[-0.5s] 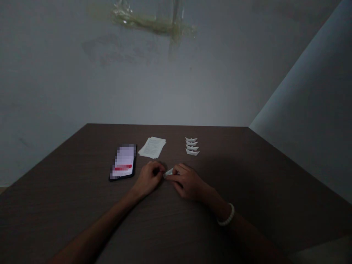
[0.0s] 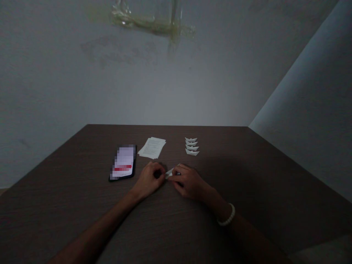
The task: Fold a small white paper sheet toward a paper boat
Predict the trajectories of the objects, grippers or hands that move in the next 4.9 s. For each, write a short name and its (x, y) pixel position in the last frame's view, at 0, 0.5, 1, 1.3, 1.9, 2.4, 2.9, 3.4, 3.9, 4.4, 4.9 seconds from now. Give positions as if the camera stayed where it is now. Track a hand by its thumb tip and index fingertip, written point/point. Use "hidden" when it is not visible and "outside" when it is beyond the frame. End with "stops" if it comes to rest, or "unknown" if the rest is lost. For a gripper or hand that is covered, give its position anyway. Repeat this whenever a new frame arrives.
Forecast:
left hand: (163, 174)/(165, 175) (166, 176)/(165, 176) (166, 175)/(165, 176) (165, 175)/(165, 175) (163, 174)/(165, 176) (174, 189)/(172, 184) (170, 180)/(172, 180) (168, 178)/(169, 179) (170, 182)/(171, 181) (170, 183)/(172, 182) (170, 186)/(175, 184)
right hand: (174, 183)/(168, 182) (175, 184)/(171, 184) (179, 174)/(173, 169) (179, 175)/(175, 171) (179, 175)/(175, 174) (178, 174)/(175, 172) (181, 175)/(176, 172) (178, 178)/(175, 177) stops

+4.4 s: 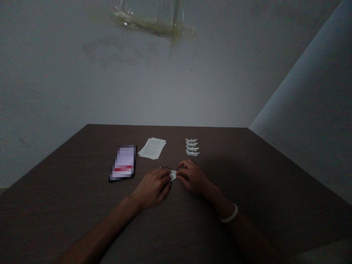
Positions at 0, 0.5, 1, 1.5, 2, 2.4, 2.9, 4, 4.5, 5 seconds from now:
left hand: (171, 184)/(173, 183) (171, 187)/(176, 185) (171, 187)/(178, 181) (172, 187)/(179, 179) (171, 187)/(177, 180) (171, 187)/(177, 179) (171, 187)/(177, 180) (162, 174)/(165, 176) (163, 176)/(167, 179) (165, 177)/(166, 174)
right hand: (178, 176)/(177, 177) (179, 176)/(178, 177) (178, 174)/(177, 174) (178, 174)/(179, 174) (179, 172)/(180, 172) (178, 174)/(179, 174) (182, 171)/(179, 169) (176, 174)/(177, 173) (174, 176)/(173, 175) (175, 177)/(174, 174)

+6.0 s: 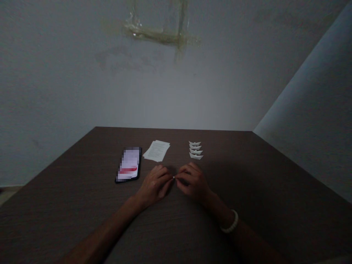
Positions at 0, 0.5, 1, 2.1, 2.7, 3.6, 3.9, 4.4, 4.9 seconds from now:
left hand: (171, 180)/(173, 181) (169, 177)/(170, 179) (170, 179)/(172, 180) (166, 175)/(169, 175) (168, 179)/(172, 179) (173, 186)/(178, 188) (173, 186)/(177, 188) (173, 185)/(176, 188) (170, 188)/(176, 189)
right hand: (178, 179)/(175, 180) (186, 172)/(185, 174) (178, 179)/(177, 180) (187, 174)/(183, 176) (184, 179)/(179, 181) (180, 179)/(175, 179) (183, 179)/(180, 179) (180, 187)/(179, 188) (180, 184)/(179, 186)

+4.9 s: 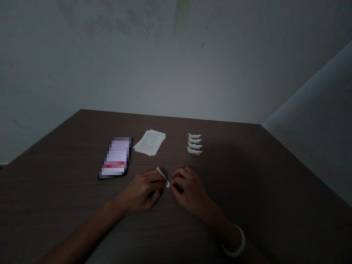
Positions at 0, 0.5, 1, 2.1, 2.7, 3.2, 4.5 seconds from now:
small folded white paper: (163, 177) (163, 177) (166, 178) (168, 179) (169, 179) (170, 182) (170, 183)
left hand: (160, 190)/(168, 191) (160, 194)/(169, 192) (160, 193)/(172, 186) (160, 192)/(172, 186) (162, 191)/(174, 188) (160, 186)/(169, 183) (161, 191)/(171, 187)
right hand: (173, 185)/(172, 188) (173, 184)/(172, 186) (175, 180)/(173, 182) (176, 176)/(175, 178) (174, 177)/(174, 178) (178, 176)/(178, 177) (180, 176)/(178, 176)

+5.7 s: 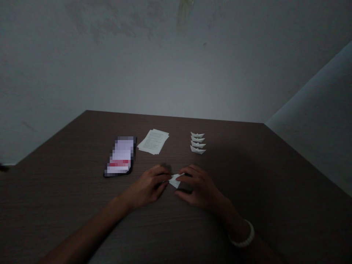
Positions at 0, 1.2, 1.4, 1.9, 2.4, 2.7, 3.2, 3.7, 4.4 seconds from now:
left hand: (168, 182)/(175, 181) (167, 180)/(170, 184) (167, 179)/(169, 182) (166, 178)/(168, 180) (164, 175)/(165, 178) (162, 174)/(166, 176) (165, 175)/(166, 176) stops
right hand: (177, 193)/(176, 183) (181, 184)/(178, 186) (180, 185)/(174, 187) (181, 188)/(172, 187) (181, 189)/(171, 185) (180, 188)/(168, 181) (179, 188)/(168, 182) (182, 188)/(171, 184) (183, 188)/(173, 186)

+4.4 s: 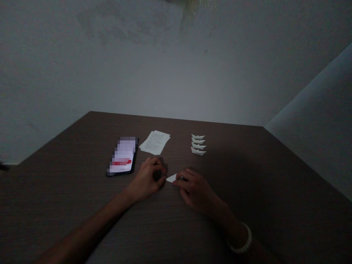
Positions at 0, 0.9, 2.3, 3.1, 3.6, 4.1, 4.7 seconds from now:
right hand: (182, 189)/(172, 187) (183, 179)/(183, 167) (185, 173)/(183, 175) (180, 179)/(180, 179) stops

